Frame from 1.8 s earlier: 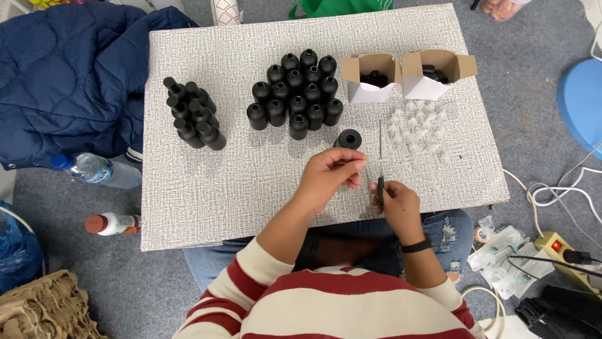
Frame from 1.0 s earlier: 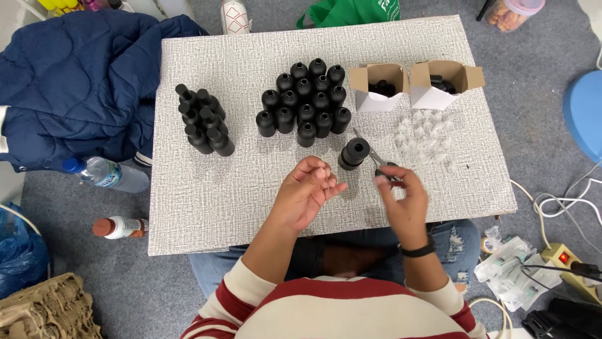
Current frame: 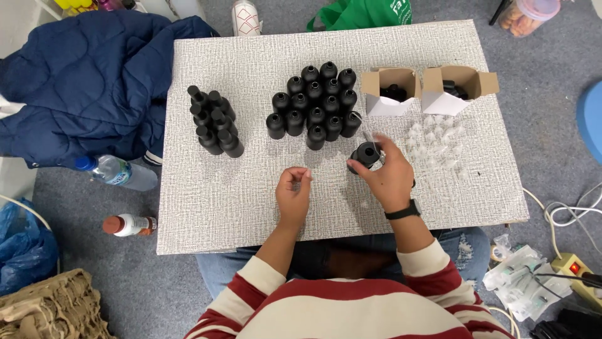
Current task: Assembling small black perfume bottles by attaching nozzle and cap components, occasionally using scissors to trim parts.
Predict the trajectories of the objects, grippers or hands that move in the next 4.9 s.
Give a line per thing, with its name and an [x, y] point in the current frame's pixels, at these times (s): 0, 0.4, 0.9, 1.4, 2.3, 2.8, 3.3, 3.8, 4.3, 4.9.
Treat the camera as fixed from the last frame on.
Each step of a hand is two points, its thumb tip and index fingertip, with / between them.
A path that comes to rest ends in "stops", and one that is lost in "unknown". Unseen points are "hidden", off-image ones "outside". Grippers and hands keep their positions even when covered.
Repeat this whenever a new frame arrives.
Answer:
black cylindrical capping tool: [365, 156] [374, 147] stops
black perfume bottle: [276, 125] [276, 125] [276, 125] [287, 151] [292, 175] [297, 180] [305, 188] [311, 188] [304, 189] [293, 187]
clear spray nozzle with tube: [309, 173] [309, 173] [322, 174] [324, 175] [401, 163] [397, 168] [373, 180] [341, 169] [307, 169] [291, 154]
left hand: [309, 172]/[307, 172] [310, 172]/[309, 173] [284, 151]/[267, 139] [300, 156]/[287, 141] [310, 188]/[293, 158] [317, 195]/[301, 164] [325, 202]/[312, 171] [324, 194]/[317, 175] [302, 178]/[311, 188] [286, 173]/[297, 181]
right hand: [348, 164]/[377, 140] [353, 154]/[394, 123] [320, 176]/[321, 171] [323, 177]/[327, 170] [409, 162]/[406, 158] [413, 169]/[400, 170] [363, 183]/[377, 166] [341, 173]/[343, 161] [341, 177]/[348, 150] [327, 228]/[332, 191]

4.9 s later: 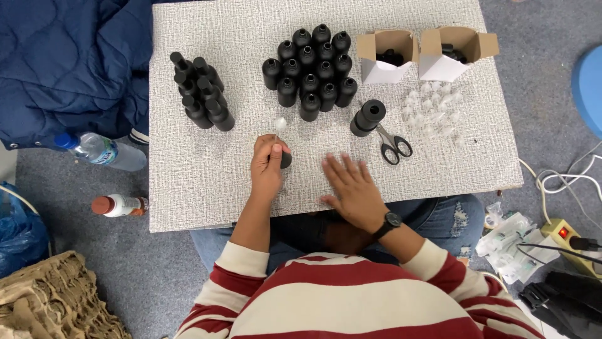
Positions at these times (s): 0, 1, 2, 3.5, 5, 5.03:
black perfume bottle: [284, 158] [305, 163] [325, 171] [312, 157] [306, 162] [307, 162]
clear spray nozzle with tube: [280, 124] [309, 130] [359, 142] [355, 134] [334, 158] [334, 159]
left hand: [276, 144]/[288, 153] [301, 148]/[312, 156] [335, 156]/[339, 165] [330, 172]/[324, 145] [322, 174]/[322, 153] [323, 173]/[322, 154]
right hand: [320, 200]/[324, 162] [373, 194]/[378, 163] [358, 151]/[363, 118] [356, 136]/[352, 127] [337, 159]/[335, 154] [335, 159]/[334, 153]

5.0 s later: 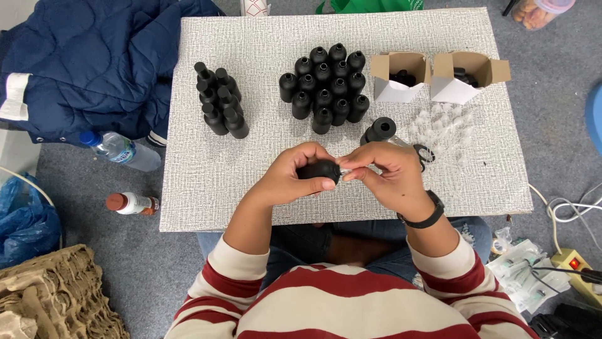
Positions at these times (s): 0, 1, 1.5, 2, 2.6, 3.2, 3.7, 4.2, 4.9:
black perfume bottle: [319, 171] [315, 183] [304, 180] [296, 179] [301, 177] [299, 175] [307, 171] [310, 160] [308, 157]
clear spray nozzle with tube: [345, 170] [342, 170] [324, 168] hidden hidden hidden hidden [317, 152] [308, 152]
left hand: [334, 183]/[334, 164] [334, 176]/[333, 174] [321, 171]/[326, 170] [312, 175]/[316, 172] [318, 177]/[321, 172] [318, 179]/[322, 173] [325, 177]/[327, 171] [320, 157]/[320, 150] [314, 156]/[315, 148]
right hand: [347, 170]/[346, 165] [340, 173]/[341, 163] [321, 178]/[332, 166] [321, 176]/[318, 174] [330, 172]/[325, 174] [325, 178]/[320, 173] [332, 172]/[329, 170] [340, 151]/[333, 138] [436, 60]/[432, 54]

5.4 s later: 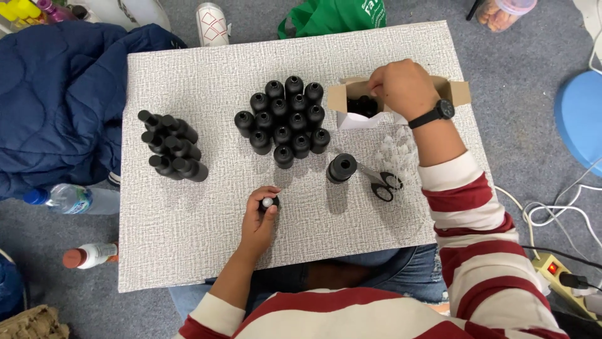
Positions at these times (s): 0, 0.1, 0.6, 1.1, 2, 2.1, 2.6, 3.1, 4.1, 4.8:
small glossy black cap: hidden hidden hidden hidden [368, 95] [372, 92] [375, 95] [375, 90] [355, 146] [306, 170]
right hand: [379, 85]/[371, 91] [378, 83]/[370, 90] [358, 109]/[353, 100] [360, 106]/[355, 97] [368, 102]/[363, 88] [373, 98]/[370, 84] [381, 98]/[371, 88] [379, 92]/[371, 82] [366, 145]/[356, 146] [312, 172]/[309, 170]

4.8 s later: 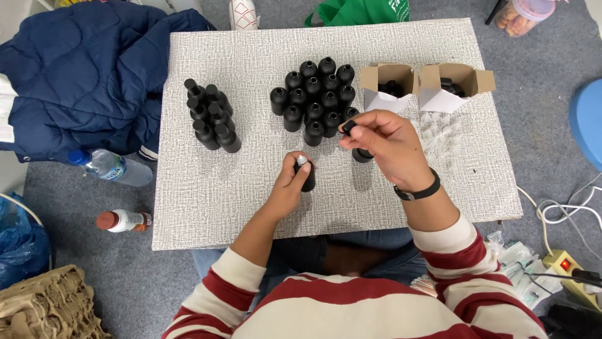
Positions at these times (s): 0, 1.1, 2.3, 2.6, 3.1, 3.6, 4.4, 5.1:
black perfume bottle: [306, 176] [310, 180] [280, 199] [281, 199] [281, 194] [288, 193] [291, 195] [285, 196]
clear spray nozzle with tube: [302, 160] [320, 156] [304, 195] [303, 196] [303, 191] [311, 190] [314, 192] [307, 192]
small glossy black cap: [349, 128] [325, 138] [313, 192] [312, 194] [312, 188] [320, 189] [321, 193] [315, 191]
left hand: [306, 163]/[309, 161] [323, 180]/[317, 159] [296, 210]/[301, 189] [294, 209]/[301, 192] [294, 204]/[302, 188] [299, 202]/[306, 187] [303, 203]/[310, 187] [298, 207]/[302, 186]
right hand: [356, 129]/[352, 129] [325, 155]/[324, 137] [324, 200]/[314, 201] [319, 199]/[313, 200] [323, 199]/[317, 199] [325, 194]/[318, 187] [327, 198]/[326, 198] [321, 196]/[312, 176]

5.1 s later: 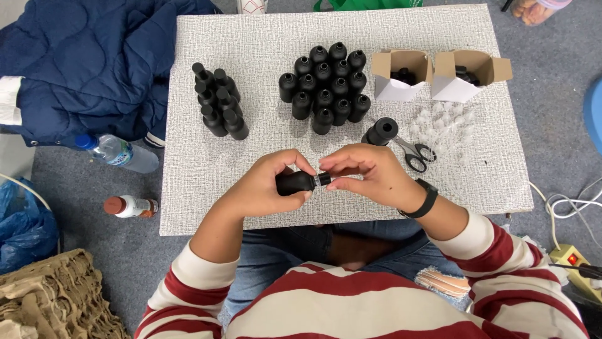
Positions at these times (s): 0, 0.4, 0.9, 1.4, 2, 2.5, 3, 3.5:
black perfume bottle: [294, 184] [304, 181] [311, 187] [314, 189] [319, 193] [320, 186] [315, 173] [313, 170]
clear spray nozzle with tube: [316, 180] [324, 178] [332, 186] [334, 186] [336, 191] [343, 178] [345, 168] [346, 165]
small glossy black cap: [325, 179] [332, 178] [339, 185] [341, 186] [343, 190] [351, 175] [354, 167] [356, 164]
left hand: [307, 195]/[312, 174] [315, 192]/[319, 170] [322, 199]/[328, 177] [327, 202]/[328, 177] [329, 207]/[330, 181] [327, 203]/[332, 170] [327, 185]/[325, 156] [321, 171]/[322, 158]
right hand: [330, 184]/[322, 163] [337, 183]/[333, 170] [341, 187]/[336, 178] [341, 189]/[340, 185] [342, 194]/[342, 190] [350, 181]/[345, 166] [353, 177]/[349, 159] [358, 176]/[355, 154]

